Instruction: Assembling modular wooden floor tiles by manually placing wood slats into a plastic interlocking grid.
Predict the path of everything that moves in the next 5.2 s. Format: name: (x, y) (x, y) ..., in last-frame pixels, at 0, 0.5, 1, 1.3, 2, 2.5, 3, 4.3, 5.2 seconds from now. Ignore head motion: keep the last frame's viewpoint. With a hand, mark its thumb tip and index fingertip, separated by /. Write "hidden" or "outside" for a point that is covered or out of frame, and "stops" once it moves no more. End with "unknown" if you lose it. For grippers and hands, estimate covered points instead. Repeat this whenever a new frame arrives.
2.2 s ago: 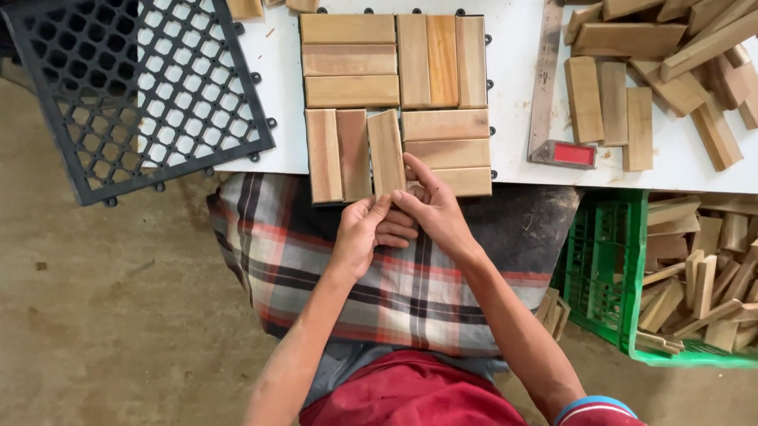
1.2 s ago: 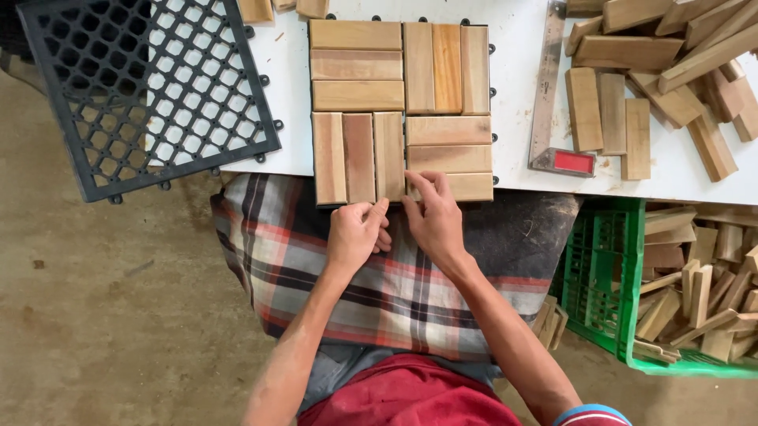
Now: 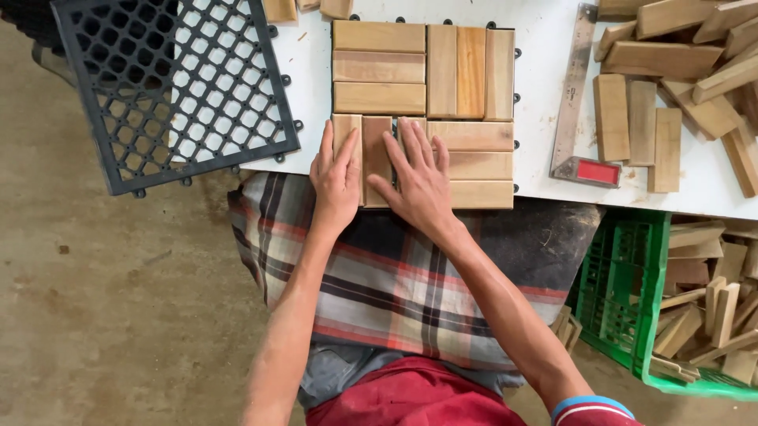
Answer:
assembled wooden floor tile: (424, 116) (424, 116) (430, 120) (430, 135) (455, 147) outside outside outside outside
left hand: (355, 160)/(357, 130) (353, 160)/(353, 135) (375, 197)/(344, 154) (354, 198)/(331, 176) (357, 167)/(351, 159) outside outside outside outside
right hand: (372, 175)/(385, 135) (367, 182)/(364, 152) (476, 205)/(517, 168) (466, 229)/(518, 185) (533, 188)/(530, 179) outside outside outside outside

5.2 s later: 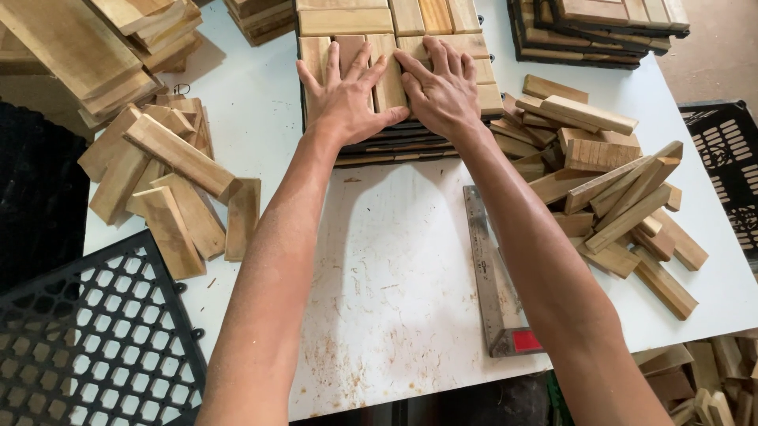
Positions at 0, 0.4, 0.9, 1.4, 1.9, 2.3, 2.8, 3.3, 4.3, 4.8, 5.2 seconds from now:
assembled wooden floor tile: (394, 39) (392, 37) (403, 62) (403, 62) (403, 62) (403, 62) hidden hidden hidden hidden hidden
black plastic grid base: (92, 343) (92, 343) (92, 343) (92, 343) (86, 356) (254, 370) (365, 346) (356, 332) (367, 305) (358, 301) (358, 301)
golden wooden slat: (530, 279) (530, 279) (530, 279) (530, 279) (530, 279) (530, 279) (530, 279) (530, 279) (530, 279) (529, 269) (433, 358)
left hand: (411, 110)/(385, 56) (386, 84)/(385, 62) (341, 327)/(336, 309) (326, 343)/(319, 329) (211, 396)/(162, 387) outside (321, 414)/(287, 388) outside (290, 382)/(276, 399) (291, 393)/(276, 425) (382, 407)/(370, 385)
right hand: (404, 73)/(396, 51) (409, 69)/(398, 49) (410, 69)/(399, 50) (347, 268)/(347, 235) (355, 367)/(357, 333) (368, 376)/(359, 339) (443, 354)/(448, 323) (432, 365)/(445, 335) (489, 357)/(502, 334) (536, 285)/(536, 280) (468, 354)/(455, 376)

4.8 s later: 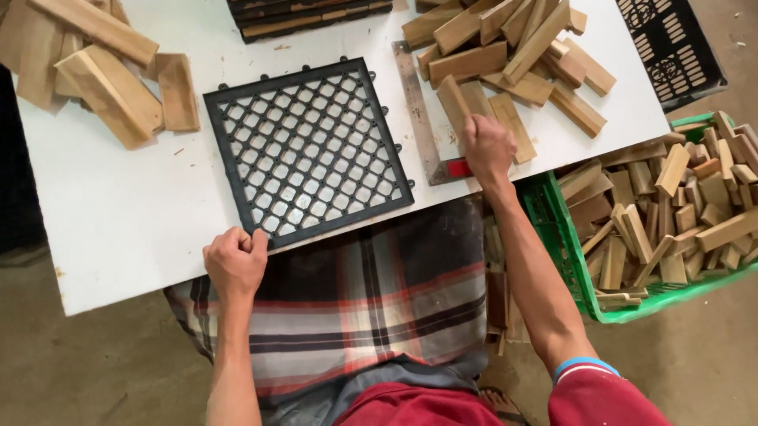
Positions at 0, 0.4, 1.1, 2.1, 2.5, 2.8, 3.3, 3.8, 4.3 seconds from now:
golden wooden slat: (456, 109) (370, 178) (276, 222) (274, 276) (336, 315) (243, 272) (281, 220) stops
left hand: (257, 236)/(247, 259) (327, 211)/(318, 204) (236, 228)/(231, 217) (252, 258)/(291, 241) (308, 289)/(358, 294) (209, 269)/(257, 248) (249, 230)/(231, 220) (247, 242)/(245, 240) (278, 244)/(248, 221)
right hand: (463, 122)/(464, 120) (399, 166)/(391, 189) (312, 225)/(309, 195) (294, 311)/(300, 265) (296, 183)/(304, 146) (315, 356)/(292, 317) (329, 217)/(322, 192) (317, 230)/(317, 189) (373, 193)/(376, 153)

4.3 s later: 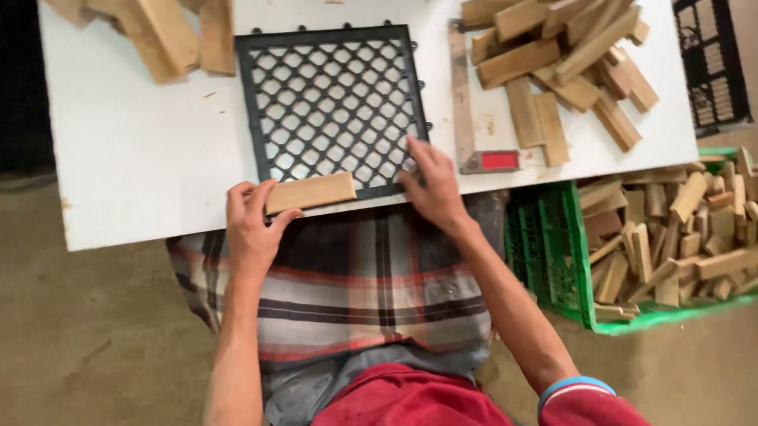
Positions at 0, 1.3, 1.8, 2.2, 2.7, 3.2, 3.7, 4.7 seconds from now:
grayish wooden slat: (523, 112) (422, 173) (378, 201) (361, 195) (372, 203) (307, 209) (327, 216) (306, 158)
left hand: (301, 213)/(273, 184) (366, 207)/(355, 183) (340, 205)/(347, 191) (326, 213)/(328, 193) (340, 227)/(333, 205) (288, 209)/(313, 209) (314, 211)/(329, 205) (259, 172)/(262, 161)
right hand: (402, 176)/(415, 135) (441, 204)/(444, 162) (405, 190)/(403, 168) (394, 217)/(406, 166) (429, 189)/(431, 158) (333, 305)/(323, 264) (366, 258)/(361, 226) (341, 164)/(344, 134)

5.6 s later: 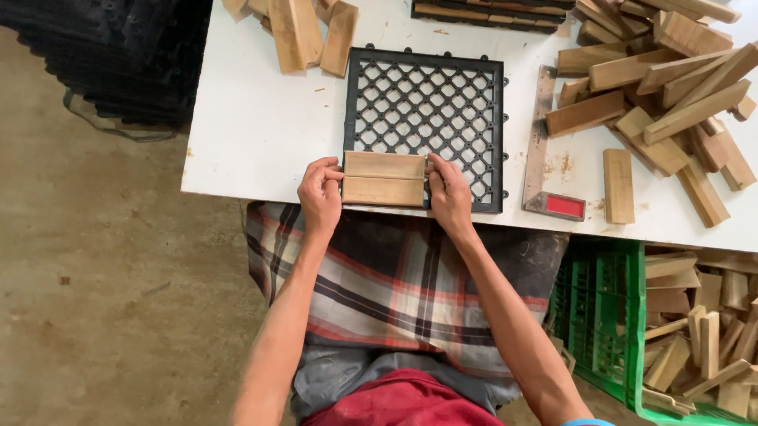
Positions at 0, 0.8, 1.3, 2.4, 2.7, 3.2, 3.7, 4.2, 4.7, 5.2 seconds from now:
reddish brown wooden slat: (586, 114) (586, 114) (599, 149) (422, 198) (428, 199) (403, 133) (380, 140) (384, 139) stops
left hand: (328, 180)/(342, 179) (405, 179)/(392, 152) (406, 177)/(392, 152) (382, 189)/(396, 182) (396, 184)/(406, 181) (347, 138)/(350, 130) (339, 145)/(347, 133) (341, 153)/(348, 136) (344, 158)/(349, 144) (344, 160)/(351, 146)
right hand: (433, 174)/(429, 153) (547, 141)/(578, 115) (585, 160)/(613, 153) (462, 215)/(478, 173) (467, 201)/(471, 176) (441, 132)/(445, 113) (411, 142)/(423, 123) (422, 185)/(431, 151) (546, 183)/(566, 165) (649, 198)/(616, 199)

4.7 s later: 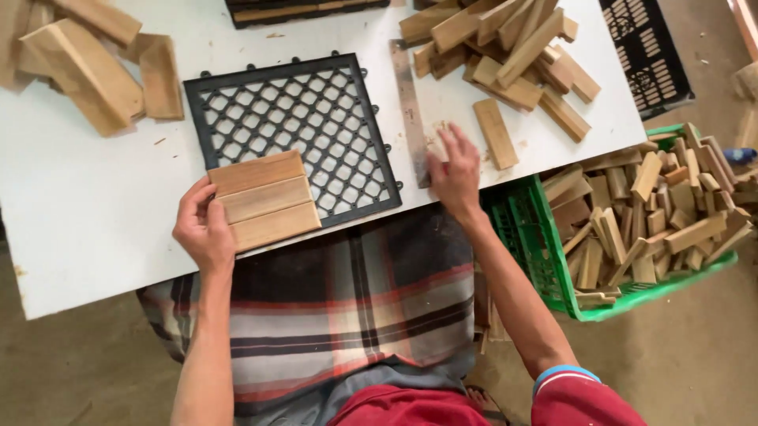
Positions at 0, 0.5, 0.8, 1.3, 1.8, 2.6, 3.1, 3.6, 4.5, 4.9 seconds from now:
tan wooden slat: (495, 134) (498, 131) (439, 168) (372, 195) (354, 189) (323, 182) (326, 186) (339, 181) (357, 206) (360, 204)
left hand: (215, 203)/(214, 187) (215, 205)/(216, 188) (341, 201)/(334, 182) (354, 186)/(360, 192) (302, 186)/(283, 164) (305, 181)/(283, 155) (304, 170)/(312, 147) (288, 170)/(300, 154) (316, 178)/(288, 152) (351, 212)/(325, 174)
right hand: (430, 154)/(440, 131) (519, 138)/(495, 147) (465, 167)/(450, 187) (381, 209)/(381, 185) (364, 211)/(360, 175) (327, 208)/(335, 171) (330, 223)/(335, 182) (369, 216)/(359, 167) (380, 211)/(371, 185) (443, 175)/(442, 157)

